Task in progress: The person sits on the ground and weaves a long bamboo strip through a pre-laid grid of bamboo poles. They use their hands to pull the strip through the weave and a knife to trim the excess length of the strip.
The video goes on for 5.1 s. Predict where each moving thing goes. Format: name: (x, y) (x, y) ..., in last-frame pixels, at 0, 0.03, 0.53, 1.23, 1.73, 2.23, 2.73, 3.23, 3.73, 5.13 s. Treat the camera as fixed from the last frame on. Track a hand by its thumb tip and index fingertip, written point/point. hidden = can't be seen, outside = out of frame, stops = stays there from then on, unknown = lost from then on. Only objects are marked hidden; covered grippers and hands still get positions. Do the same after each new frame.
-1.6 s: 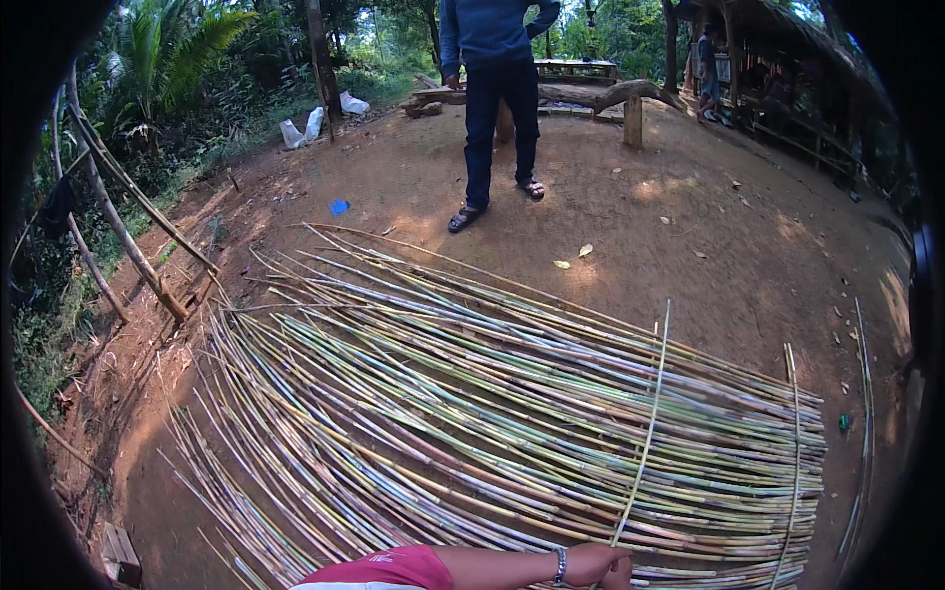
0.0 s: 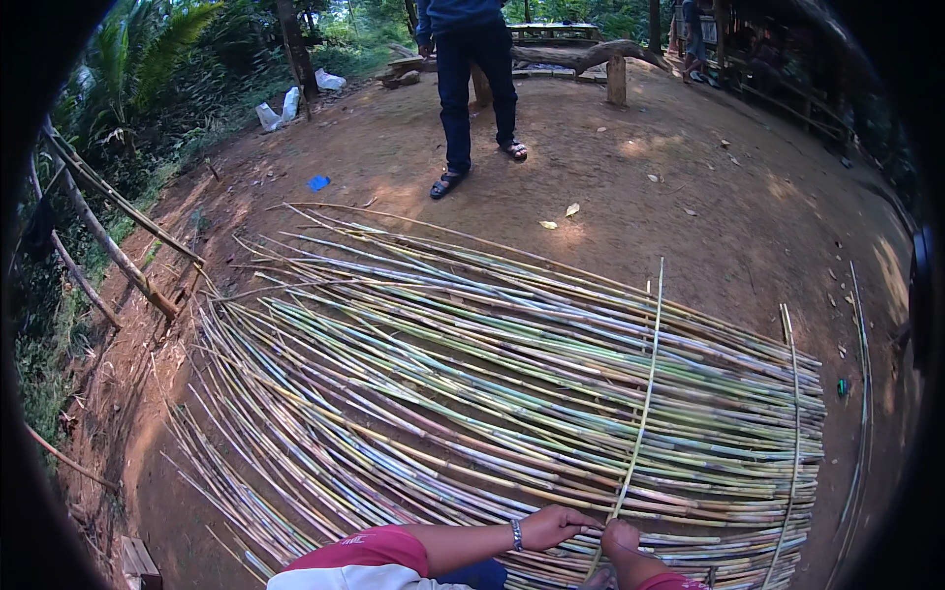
metal cutting pliers with dark handles: hidden hidden hidden hidden hidden outside (707, 588) outside (632, 555) (630, 532)
thin binding wire: hidden hidden hidden hidden hidden hidden hidden (516, 472) (487, 448) (506, 419)
left hand: (583, 533)/(598, 527) (592, 532)/(608, 525) (587, 545)/(621, 523) (561, 521)/(566, 515) (435, 545)/(448, 553) (587, 531)/(597, 508) (573, 556)/(582, 523) (615, 553)/(602, 525) (601, 539)/(608, 526) (610, 520)/(617, 522)
right hand: (609, 530)/(613, 529) (609, 530)/(614, 528) (611, 544)/(621, 541) (515, 552)/(519, 542) (709, 463)/(722, 456) outside outside outside (636, 586)/(637, 576) (632, 560)/(638, 556)

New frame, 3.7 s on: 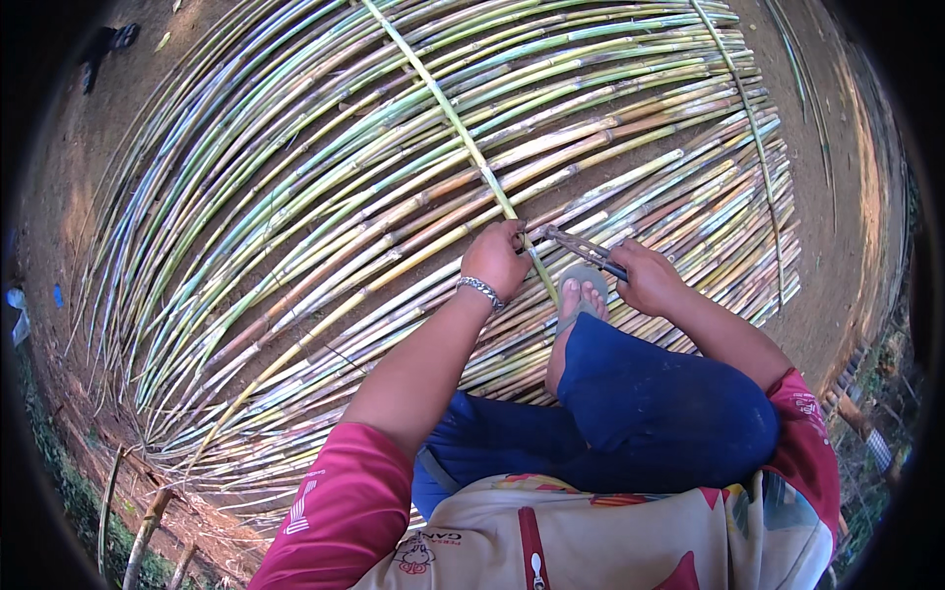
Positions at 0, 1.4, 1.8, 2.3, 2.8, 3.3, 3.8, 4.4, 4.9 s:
metal cutting pliers with dark handles: (583, 248) (551, 234) (548, 242) (554, 265) (584, 293) (554, 279) (576, 265) (581, 239) (586, 233)
thin binding wire: (295, 307) (276, 255) (309, 264) (354, 250) (315, 263) hidden hidden hidden hidden
left hand: (525, 255)/(519, 229) (511, 227)/(523, 221) (543, 162)/(538, 127) (539, 167)/(541, 137) (585, 151)/(554, 124) (532, 281)/(546, 290) (560, 230)/(579, 236) (557, 219)/(584, 222) (564, 214)/(590, 220)
right hand: (623, 281)/(614, 266) (589, 270)/(593, 255) (588, 258)/(586, 224) (578, 306)/(582, 277) (577, 302)/(579, 274) (556, 307)/(550, 312) (593, 331)/(605, 286) (632, 276)/(625, 262) (634, 248)/(621, 218)

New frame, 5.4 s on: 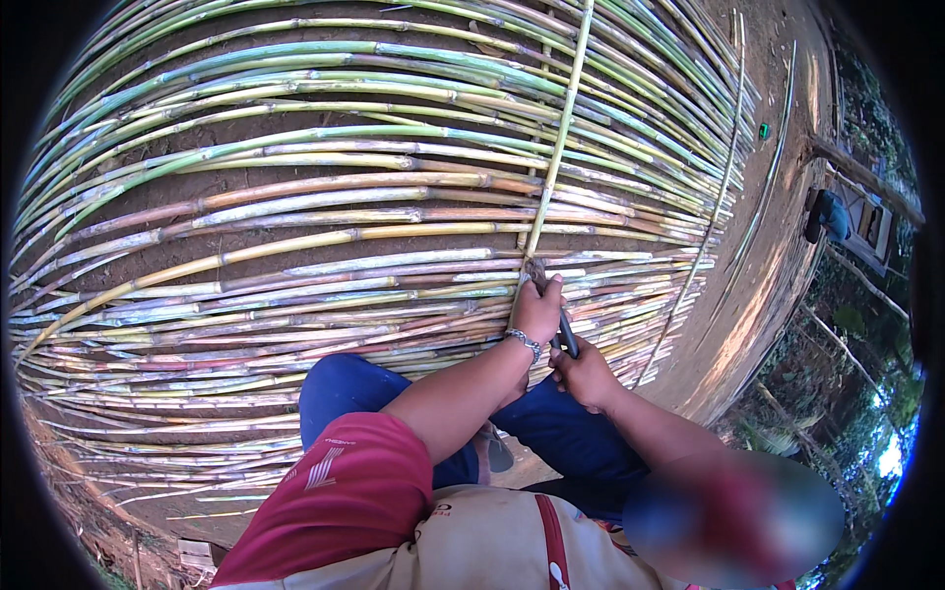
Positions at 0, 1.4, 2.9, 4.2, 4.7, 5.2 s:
metal cutting pliers with dark handles: (558, 313) (581, 296) (584, 294) (588, 296) (752, 284) (211, 288)
left hand: (560, 275)/(554, 290) (568, 258)/(576, 272) (576, 258)/(581, 266) (612, 287)/(613, 305) (738, 84)/(708, 122) (84, 188)/(118, 173)
right hand: (550, 350)/(551, 354) (590, 326)/(591, 336) (587, 350)/(600, 330) (589, 377)/(613, 321) (667, 280)/(656, 221) (594, 391)/(561, 344)

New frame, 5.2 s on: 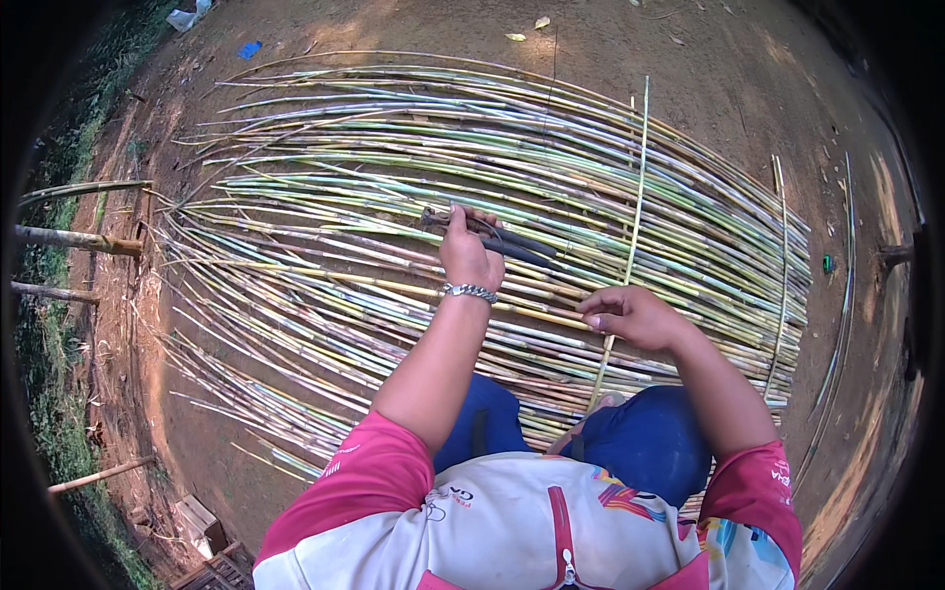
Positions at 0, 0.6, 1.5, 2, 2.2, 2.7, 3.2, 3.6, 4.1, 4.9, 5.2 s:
metal cutting pliers with dark handles: (490, 236) (438, 253) (547, 386) (552, 399) stops
bunch of thin bamboo poles: (561, 295) (561, 295) (561, 295) (561, 295) (561, 295) (649, 312) (651, 298) (647, 283) (637, 285) (681, 286) (656, 296)
left hand: (451, 206)/(467, 210) (400, 203)/(426, 195) (561, 387)/(553, 381) (549, 391)/(550, 380) (557, 343)/(565, 320) (556, 361)/(559, 308) (551, 376)/(555, 317) (549, 356)/(551, 314) (517, 319)/(514, 294) unknown
right hand: (588, 323)/(579, 311) (550, 306)/(530, 288) (718, 419)/(723, 418) (641, 429)/(646, 438) (655, 413)/(669, 416) (611, 359)/(623, 325) (619, 336)/(634, 311) (622, 310)/(641, 291) (620, 312)/(638, 293) (618, 315)/(628, 303) (615, 313)/(627, 305)

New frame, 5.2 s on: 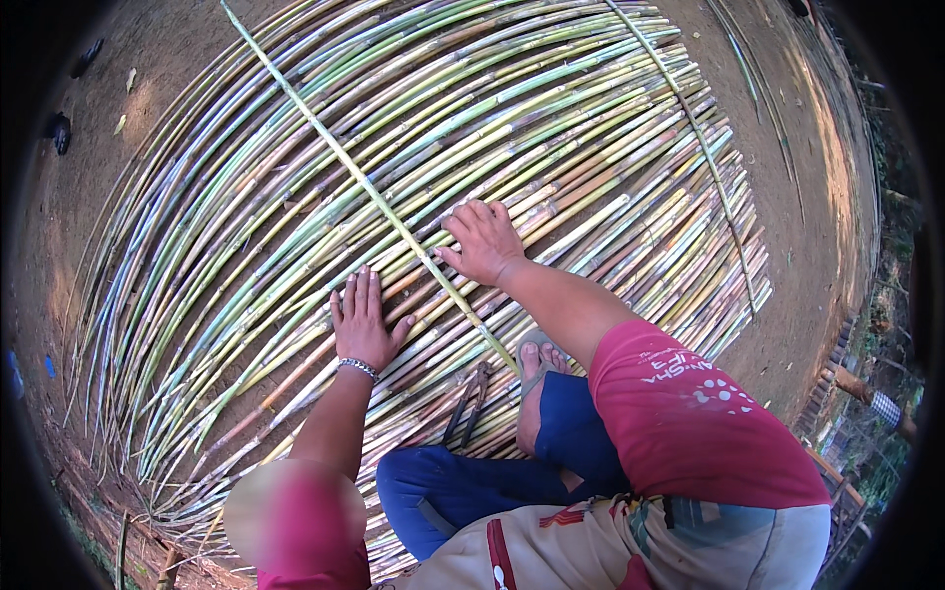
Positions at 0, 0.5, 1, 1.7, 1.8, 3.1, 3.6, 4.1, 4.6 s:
left hand: (409, 318)/(370, 273) (409, 319)/(375, 275) (411, 317)/(374, 278) (413, 313)/(377, 273) (412, 314)/(376, 274) (412, 313)/(375, 274) (422, 323)/(375, 278) (433, 332)/(380, 283) (433, 329)/(381, 280)
right hand: (441, 250)/(447, 221) (442, 249)/(450, 213) (448, 243)/(461, 208) (461, 243)/(461, 201) (460, 243)/(460, 201) (468, 234)/(475, 181) (426, 253)/(425, 205) (433, 264)/(431, 210) (444, 230)/(443, 186)

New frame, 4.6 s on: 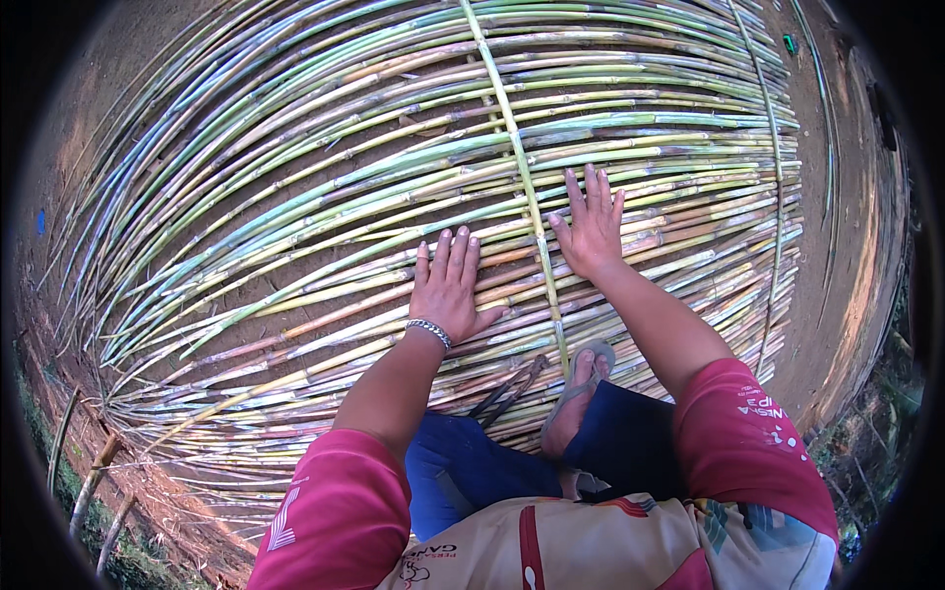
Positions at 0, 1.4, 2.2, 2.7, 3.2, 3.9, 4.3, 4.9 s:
bunch of thin bamboo poles: (514, 248) (504, 247) (504, 240) (509, 230) (506, 234) (507, 228) (510, 236) (507, 223)
right hand: (551, 214)/(568, 171) (535, 218)/(529, 182) (534, 233)/(529, 195) (536, 202)/(543, 160) (546, 211)/(547, 171) (539, 211)/(546, 174) (546, 213)/(552, 175) (538, 166)/(542, 152)

